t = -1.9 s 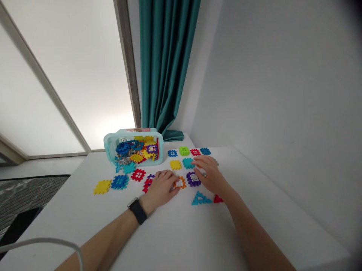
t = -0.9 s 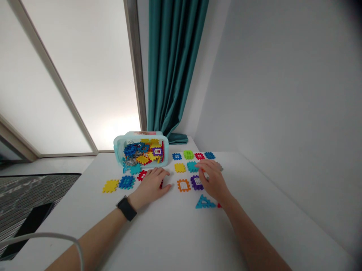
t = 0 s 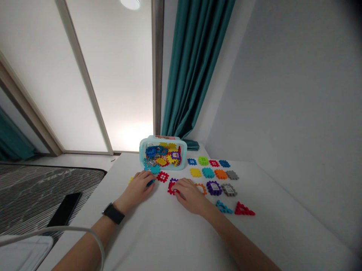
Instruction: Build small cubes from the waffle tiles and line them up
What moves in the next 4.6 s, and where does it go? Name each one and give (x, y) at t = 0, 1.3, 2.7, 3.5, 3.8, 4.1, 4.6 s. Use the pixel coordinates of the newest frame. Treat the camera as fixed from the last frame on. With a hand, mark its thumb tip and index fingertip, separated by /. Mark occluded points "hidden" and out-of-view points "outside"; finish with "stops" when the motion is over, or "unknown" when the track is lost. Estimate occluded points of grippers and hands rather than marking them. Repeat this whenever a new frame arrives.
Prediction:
blue square window tile: (150, 181) (149, 182) (171, 192) (164, 185) stops
left hand: (154, 184)/(157, 183) (147, 189)/(150, 180) (167, 199)/(168, 184) (162, 193)/(162, 179) stops
right hand: (178, 194)/(172, 193) (173, 199)/(166, 191) (175, 186)/(169, 186) (173, 194)/(163, 187) (172, 194)/(163, 187) (170, 195)/(168, 180) (172, 195)/(170, 177)

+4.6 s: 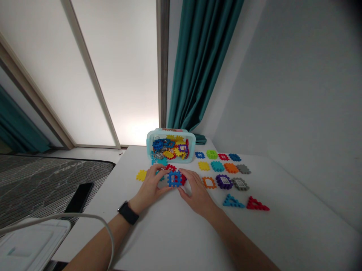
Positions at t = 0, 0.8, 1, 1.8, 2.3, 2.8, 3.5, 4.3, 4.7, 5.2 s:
blue square window tile: (175, 179) (177, 181) (177, 181) (178, 181) (175, 178) (179, 181) (201, 176) (202, 154) stops
left hand: (173, 187)/(172, 172) (175, 187)/(174, 179) (175, 183)/(172, 187) (173, 181)/(174, 180) (172, 186)/(171, 178) (175, 190)/(173, 180) (199, 183)/(196, 173) (194, 180)/(194, 180) stops
right hand: (181, 187)/(179, 170) (184, 183)/(179, 181) (184, 179)/(182, 181) (184, 182)/(181, 182) (182, 188)/(179, 181) (183, 190)/(180, 182) (207, 185)/(203, 178) (207, 158)/(205, 156) (205, 159)/(202, 155) (204, 158)/(201, 155)

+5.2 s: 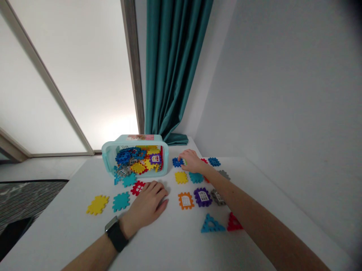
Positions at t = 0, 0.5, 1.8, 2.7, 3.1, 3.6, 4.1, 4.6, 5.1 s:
red square window tile: (138, 188) (138, 188) (138, 188) (138, 188) (140, 194) (140, 200) (135, 207) (130, 206) (131, 210)
left hand: (166, 201)/(167, 201) (166, 201)/(167, 200) (166, 202)/(166, 199) (119, 210)/(125, 200) (119, 211)/(126, 203) (122, 214)/(127, 202) (126, 213)/(131, 210) (125, 208)/(125, 207) (128, 212)/(128, 207)
right hand: (182, 166)/(179, 162) (182, 167)/(179, 163) (182, 170)/(178, 169) (144, 210)/(135, 197) (144, 211)/(141, 201) (143, 209)/(141, 204) (139, 216)/(134, 216) (140, 215)/(131, 208) (137, 220)/(131, 220)

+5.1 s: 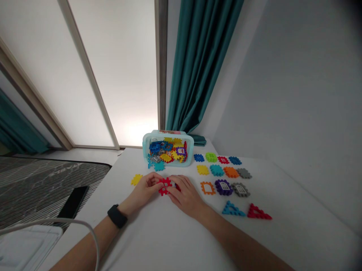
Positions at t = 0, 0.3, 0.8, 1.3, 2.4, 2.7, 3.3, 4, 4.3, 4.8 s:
red square window tile: (165, 186) (168, 182) (168, 181) (167, 180) (170, 184) (170, 183) (169, 185) (168, 184) (169, 183) (187, 181)
left hand: (166, 184)/(164, 182) (166, 190)/(166, 173) (164, 189)/(165, 175) (163, 186)/(164, 173) (165, 184)/(164, 190) (164, 184)/(165, 186) (166, 194)/(166, 181) (166, 192)/(164, 179) (166, 191)/(165, 178) (186, 190)/(184, 176)
right hand: (170, 192)/(166, 191) (172, 189)/(170, 185) (172, 189)/(170, 183) (174, 190)/(166, 180) (177, 183)/(173, 179) (177, 183)/(174, 181) (176, 188)/(174, 193) (171, 192)/(169, 187) (173, 191)/(169, 186) (193, 188)/(188, 183)

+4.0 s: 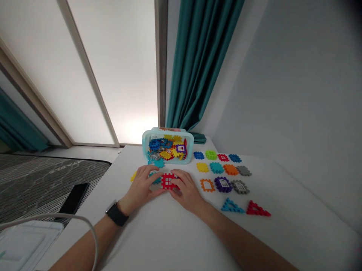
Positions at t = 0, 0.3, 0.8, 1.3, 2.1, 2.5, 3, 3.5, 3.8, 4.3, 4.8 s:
red square window tile: (168, 181) (169, 180) (188, 178) (226, 166) (225, 156) (224, 157) stops
left hand: (165, 188)/(164, 176) (166, 188)/(165, 175) (186, 187)/(184, 173) (217, 173)/(216, 164) (210, 174)/(213, 173) stops
right hand: (171, 189)/(168, 184) (173, 188)/(169, 182) (193, 185)/(188, 179) (230, 173)/(226, 165) (229, 160)/(225, 155) (227, 161)/(223, 155) stops

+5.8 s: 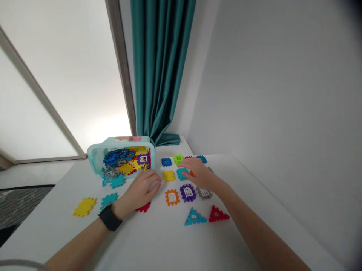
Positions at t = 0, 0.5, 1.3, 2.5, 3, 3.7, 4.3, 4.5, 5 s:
red square window tile: (143, 206) (143, 206) (136, 203) (133, 201) (136, 201) (130, 192) (134, 196) (135, 199) (136, 203)
left hand: (160, 184)/(162, 185) (131, 207)/(137, 196) (136, 213)/(139, 196) (129, 207)/(133, 213) (132, 211)/(131, 194) (127, 201)/(126, 186) (130, 207)/(130, 191) (131, 209)/(132, 192) (132, 212)/(132, 203)
right hand: (183, 174)/(177, 169) (149, 207)/(143, 202) (144, 214)/(135, 199) (142, 209)/(137, 206) (142, 208)/(138, 205) (145, 211)/(130, 200) (145, 207)/(136, 200) (145, 205)/(138, 202) (145, 207)/(139, 205)

